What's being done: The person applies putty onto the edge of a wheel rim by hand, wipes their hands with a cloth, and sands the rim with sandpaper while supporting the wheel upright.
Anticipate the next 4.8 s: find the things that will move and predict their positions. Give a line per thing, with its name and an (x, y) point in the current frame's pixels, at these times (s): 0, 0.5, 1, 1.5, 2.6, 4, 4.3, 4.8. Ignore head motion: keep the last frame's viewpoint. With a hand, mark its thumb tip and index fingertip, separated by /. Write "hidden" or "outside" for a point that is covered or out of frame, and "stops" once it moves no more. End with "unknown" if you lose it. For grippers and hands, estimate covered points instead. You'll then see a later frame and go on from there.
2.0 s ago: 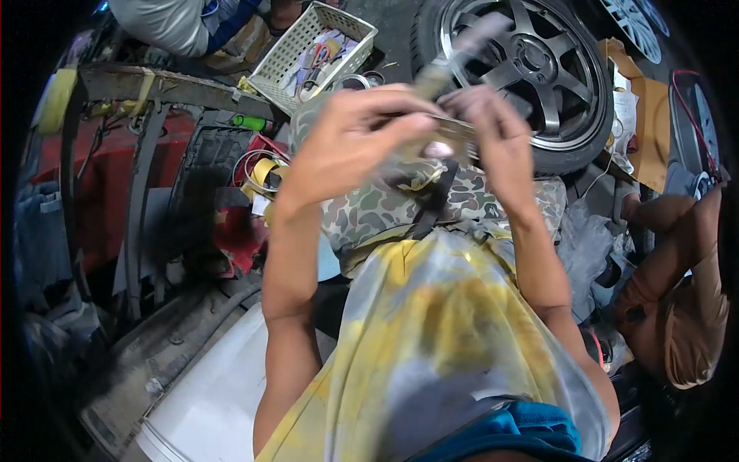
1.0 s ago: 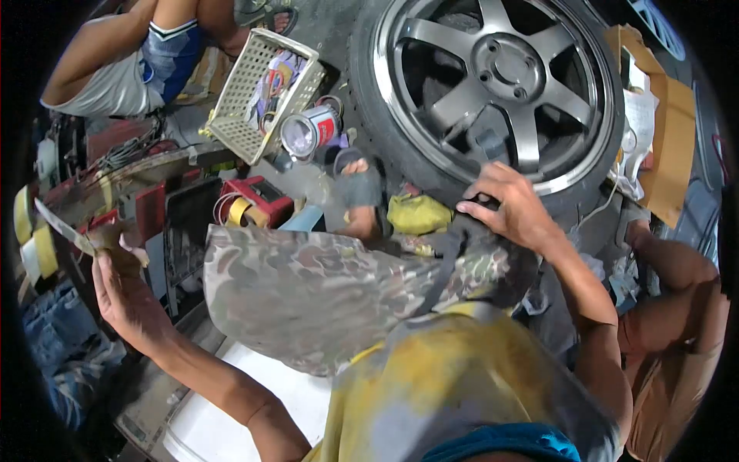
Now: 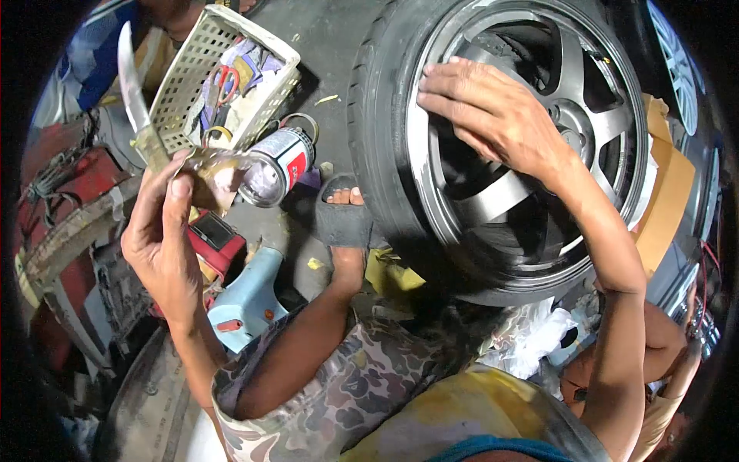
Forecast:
yellow cardboard scrap with putty: (217, 177) (271, 165) (377, 173) (382, 177) (321, 155) (339, 157) (341, 146) (382, 146)
knife with yellowish handle: (144, 129) (207, 120) (335, 119) (350, 129) (271, 108) (289, 106) (291, 99) (333, 99)
left hand: (177, 178)/(179, 156) (236, 169)/(236, 146) (342, 162)/(355, 143) (349, 173)/(369, 154) (270, 157)/(281, 131) (297, 155)/(306, 131) (299, 141)/(311, 120) (348, 138)/(353, 119)
right hand: (460, 121)/(429, 90) (456, 207)/(429, 178) (475, 219)/(456, 203) (450, 220)/(417, 207) (457, 175)/(423, 148) (448, 131)/(421, 100) (449, 192)/(423, 164) (445, 191)/(403, 168)

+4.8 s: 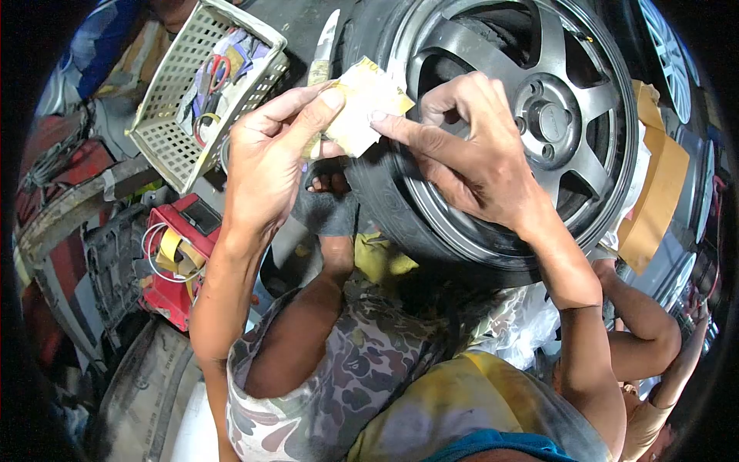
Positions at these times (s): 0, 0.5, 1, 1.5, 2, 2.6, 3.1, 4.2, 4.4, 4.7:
yellow cardboard scrap with putty: (366, 106) (341, 90) (332, 90) (332, 94) (333, 98) (339, 97) (334, 97) (351, 87) (365, 91) (338, 74)
knife with yellowish handle: (320, 64) (291, 54) (283, 54) (287, 53) (299, 49) (300, 48) (292, 53) (305, 53) (317, 52) (284, 43)
left hand: (333, 96)/(339, 83) (301, 84)/(309, 70) (290, 85)/(300, 73) (292, 87)/(299, 74) (299, 87)/(306, 74) (303, 87)/(305, 72) (295, 88)/(300, 75) (318, 78)/(327, 70) (328, 82)/(338, 72) (299, 71)/(303, 59)
right hand: (430, 147)/(386, 121) (435, 124)/(405, 92) (441, 110)/(402, 82) (441, 154)/(406, 130) (443, 95)/(410, 63) (440, 123)/(410, 90) (441, 93)/(400, 63) (443, 130)/(404, 100) (431, 134)/(380, 107) (450, 125)/(413, 100)

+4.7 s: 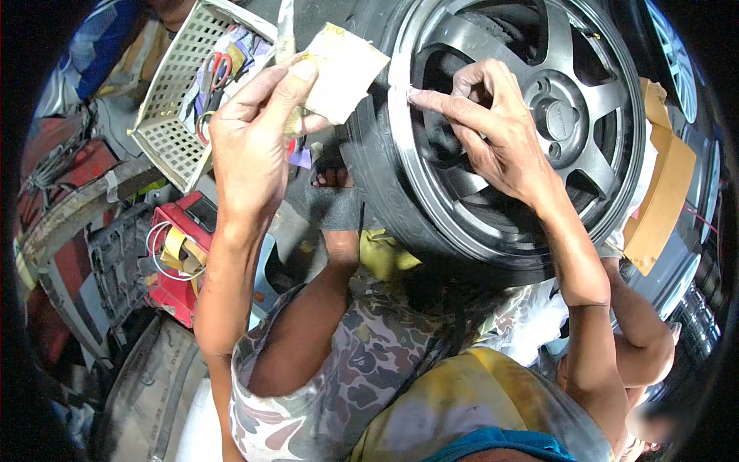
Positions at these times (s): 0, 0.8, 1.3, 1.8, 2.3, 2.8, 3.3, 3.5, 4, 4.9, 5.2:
yellow cardboard scrap with putty: (342, 72) (325, 77) (328, 76) (350, 86) (317, 64) (321, 71) (321, 75) (324, 75) (318, 76) (297, 76) (283, 77)
knife with yellowish handle: (285, 40) (271, 46) (275, 46) (300, 52) (260, 41) (266, 42) (267, 46) (271, 45) (266, 48) (243, 58) (230, 64)
left hand: (302, 69)/(305, 56) (283, 75)/(289, 59) (288, 73)/(297, 61) (316, 78)/(324, 67) (273, 65)/(281, 51) (280, 68)/(285, 56) (281, 71)/(287, 60) (283, 71)/(291, 60) (277, 74)/(286, 62) (254, 80)/(269, 66) (240, 84)/(258, 66)
right hand: (457, 123)/(420, 98) (446, 83)/(395, 60) (445, 108)/(393, 87) (457, 138)/(407, 106) (449, 115)/(409, 87) (450, 149)/(396, 132) (452, 106)/(396, 81) (452, 92)/(396, 62) (448, 157)/(400, 142) (448, 140)/(392, 126) (465, 67)/(392, 51)

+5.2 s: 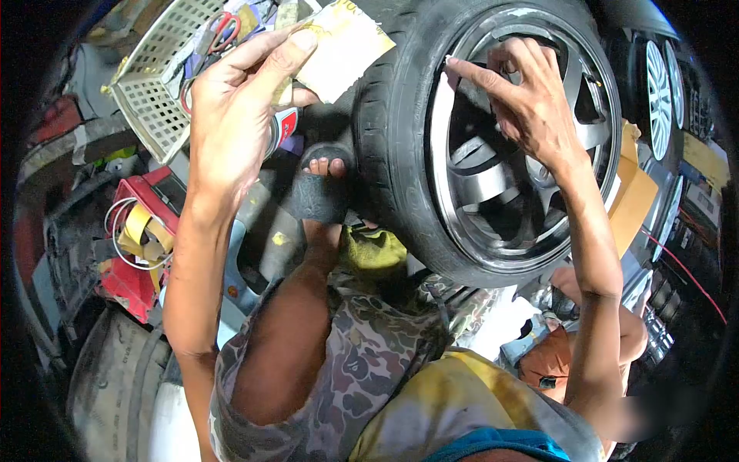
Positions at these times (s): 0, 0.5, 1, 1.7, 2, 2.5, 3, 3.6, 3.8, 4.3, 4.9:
yellow cardboard scrap with putty: (343, 49) (341, 46) (356, 51) (406, 72) (431, 89) (394, 59) (398, 63) (395, 64) (394, 63) (434, 81) (399, 50)
knife with yellowish handle: (288, 14) (285, 16) (322, 3) (378, 17) (400, 25) (360, 2) (361, 4) (361, 7) (364, 5) (408, 20) outside
left hand: (298, 39)/(311, 28) (305, 36)/(311, 24) (328, 37)/(328, 26) (388, 51)/(379, 40) (409, 64)/(401, 50) (372, 37)/(361, 29) (373, 40)/(361, 30) (373, 43)/(361, 33) (372, 43)/(361, 33) (415, 57)/(406, 45) (384, 28)/(363, 23)
right hand: (503, 91)/(451, 59) (476, 128)/(446, 104) (503, 139)/(491, 105) (489, 148)/(481, 114) (480, 133)/(465, 98) (478, 127)/(464, 94) (477, 134)/(458, 102) (469, 163)/(453, 130) (471, 177)/(449, 150) (497, 153)/(493, 116) (504, 143)/(499, 112)

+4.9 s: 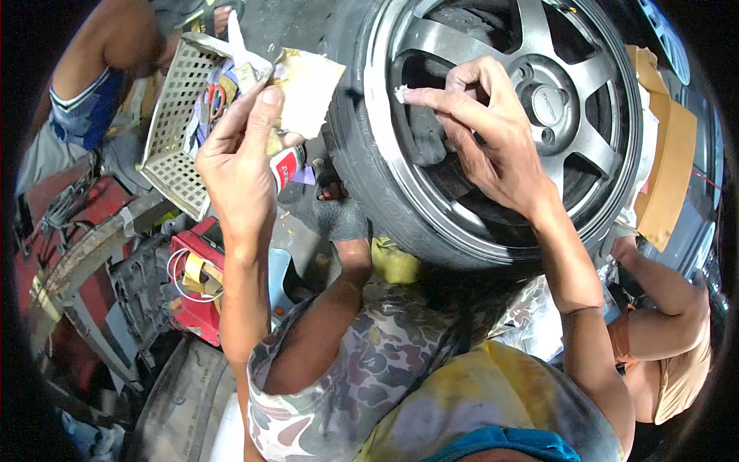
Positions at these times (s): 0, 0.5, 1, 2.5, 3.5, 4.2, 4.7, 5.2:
yellow cardboard scrap with putty: (304, 90) (304, 97) (308, 99) (280, 87) (296, 96) (301, 97) (300, 99) (279, 99)
knife with yellowish handle: (244, 66) (245, 71) (251, 74) (236, 61) (247, 69) (250, 68) (249, 72) (225, 84)
left hand: (270, 89)/(271, 82) (268, 97)/(269, 85) (275, 99)/(277, 87) (250, 85)/(256, 77) (261, 93)/(263, 84) (268, 90)/(267, 85) (268, 95)/(267, 88) (245, 104)/(249, 91)
right hand: (449, 125)/(416, 99) (434, 142)/(392, 117) (430, 103)/(384, 80) (455, 150)/(431, 112) (427, 114)/(391, 94) (433, 143)/(395, 118) (420, 138)/(390, 108) (464, 170)/(430, 133)

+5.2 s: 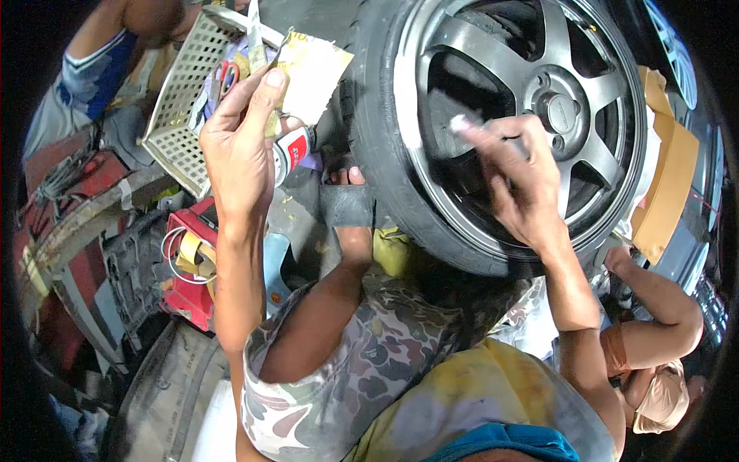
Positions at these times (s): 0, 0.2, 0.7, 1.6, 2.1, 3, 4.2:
yellow cardboard scrap with putty: (311, 75) (359, 126) (304, 187) (332, 174) (330, 162) (366, 121) (343, 108)
knife with yellowish handle: (256, 52) (304, 62) (255, 116) (296, 98) (288, 92) (314, 77) (285, 68)
left hand: (277, 75)/(279, 63) (313, 121)/(325, 101) (268, 178)/(278, 155) (298, 161)/(306, 138) (291, 155)/(293, 133) (332, 112)/(335, 97) (308, 101)/(308, 86)
right hand: (486, 167)/(461, 127) (499, 152)/(526, 95) (466, 108)/(491, 50) (461, 143)/(461, 82) (470, 119)/(458, 62) (456, 160)/(425, 131) (459, 141)/(421, 116)

